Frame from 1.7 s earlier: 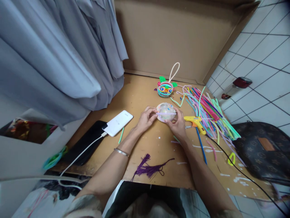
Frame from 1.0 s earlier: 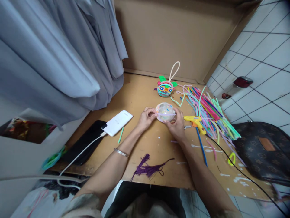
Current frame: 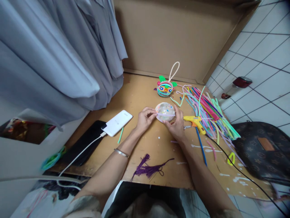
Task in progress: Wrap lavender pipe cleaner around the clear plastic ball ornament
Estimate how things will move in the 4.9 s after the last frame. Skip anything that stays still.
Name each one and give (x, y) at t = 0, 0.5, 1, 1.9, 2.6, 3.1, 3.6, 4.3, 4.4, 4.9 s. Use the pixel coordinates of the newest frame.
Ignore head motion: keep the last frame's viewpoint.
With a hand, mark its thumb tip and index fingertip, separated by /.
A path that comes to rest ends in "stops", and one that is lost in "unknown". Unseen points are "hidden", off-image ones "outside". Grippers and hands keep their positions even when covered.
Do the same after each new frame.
clear plastic ball ornament: (165, 113) (167, 112) (168, 113) (165, 111) (168, 113) (167, 114) (164, 114) (163, 115) (163, 115) (158, 113)
lavender pipe cleaner: (165, 120) (167, 119) (168, 113) (161, 119) (164, 119) (162, 117) (158, 125) (158, 132) (158, 131) (180, 123)
left hand: (158, 114)/(156, 115) (162, 117)/(161, 120) (160, 114)/(159, 117) (153, 110)/(149, 112) (155, 116)/(153, 118) (154, 117)/(151, 118) (155, 113)/(153, 107) (162, 118)/(162, 109) (162, 116)/(161, 108) (156, 110)/(154, 105)
right hand: (163, 120)/(172, 106) (161, 117)/(172, 105) (165, 119)/(174, 104) (166, 119)/(170, 114) unknown

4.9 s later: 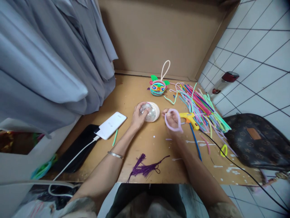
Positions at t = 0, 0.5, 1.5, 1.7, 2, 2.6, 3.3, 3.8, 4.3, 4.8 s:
clear plastic ball ornament: (150, 112) (149, 109) (141, 105) stops
lavender pipe cleaner: (173, 121) (155, 109) (165, 103) (156, 103) (154, 104) (157, 107) (154, 114) (160, 126) stops
left hand: (150, 110)/(148, 104) (153, 113)/(147, 103) (159, 116)/(159, 115) (158, 113)/(159, 118) (156, 111)/(158, 114) (159, 114)/(156, 123) (150, 108)/(154, 109) (161, 115)/(160, 118) (163, 113)/(163, 114) (157, 112)/(158, 115)
right hand: (165, 113)/(165, 114) (165, 112)/(168, 112) (165, 117)/(163, 116) (163, 120)/(157, 115) unknown

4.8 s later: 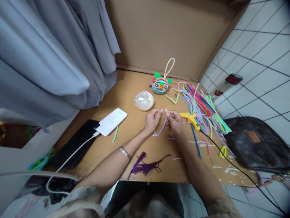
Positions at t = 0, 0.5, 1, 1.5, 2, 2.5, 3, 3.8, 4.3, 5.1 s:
lavender pipe cleaner: (161, 125) (160, 124) (160, 125) (158, 128) (158, 127) (159, 128) (159, 130) (160, 131) (160, 129) (160, 129)
left hand: (160, 111)/(160, 114) (163, 111)/(162, 113) (165, 112)/(164, 114) (166, 114)/(161, 114) (164, 112)/(161, 113) (168, 115)/(163, 117) (169, 117)/(165, 119) (171, 118)/(168, 121) (169, 115)/(166, 118) (170, 117)/(167, 120)
right hand: (167, 112)/(168, 114) (162, 114)/(163, 115) (162, 113)/(163, 115) (161, 116)/(163, 119) (159, 119)/(163, 119) (165, 115)/(164, 113) (167, 112)/(169, 115) (166, 112)/(166, 115) (167, 113)/(167, 114) (169, 114)/(169, 115)

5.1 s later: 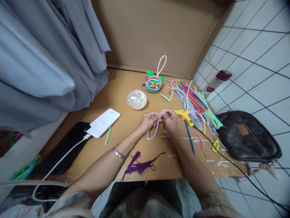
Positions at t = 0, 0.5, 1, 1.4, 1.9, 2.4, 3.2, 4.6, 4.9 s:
lavender pipe cleaner: (154, 127) (154, 126) (154, 126) (154, 126) (154, 126) (151, 126) (151, 127) (151, 121) (150, 120)
yellow hot glue gun: (184, 115) (184, 115) (184, 115) (184, 115) (184, 115) (184, 115) (184, 115) (185, 105) (171, 101)
left hand: (163, 115)/(160, 118) (162, 113)/(159, 117) (164, 115)/(160, 119) (163, 114)/(160, 118) (163, 113)/(158, 119) (160, 113)/(158, 116) (161, 114)/(161, 116) (157, 109)/(156, 109) (154, 106)/(155, 109)
right hand: (162, 112)/(162, 113) (160, 111)/(160, 113) (160, 112)/(161, 114) (160, 110)/(161, 115) (160, 110)/(161, 114) (161, 111)/(158, 111) (161, 109)/(161, 111) (181, 108)/(187, 107) (170, 105)/(176, 103)

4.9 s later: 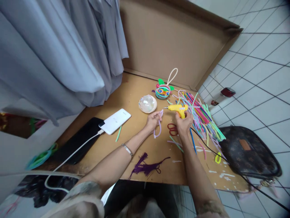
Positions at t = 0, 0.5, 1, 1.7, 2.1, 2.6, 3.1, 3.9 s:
right hand: (177, 113)/(182, 112) (174, 115)/(179, 113) (173, 116)/(178, 114) (173, 116)/(178, 114) (173, 116)/(177, 115) (172, 116)/(177, 114) (173, 116)/(178, 114) (175, 115)/(180, 115)

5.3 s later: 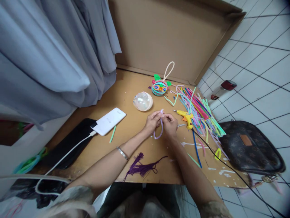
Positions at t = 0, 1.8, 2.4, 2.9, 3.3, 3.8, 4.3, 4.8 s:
left hand: (163, 112)/(164, 114) (167, 116)/(164, 120) (167, 116)/(165, 121) (168, 118)/(167, 120) (169, 118)/(168, 121) (170, 119)/(166, 124) (170, 120)/(166, 125) (169, 117)/(166, 120)

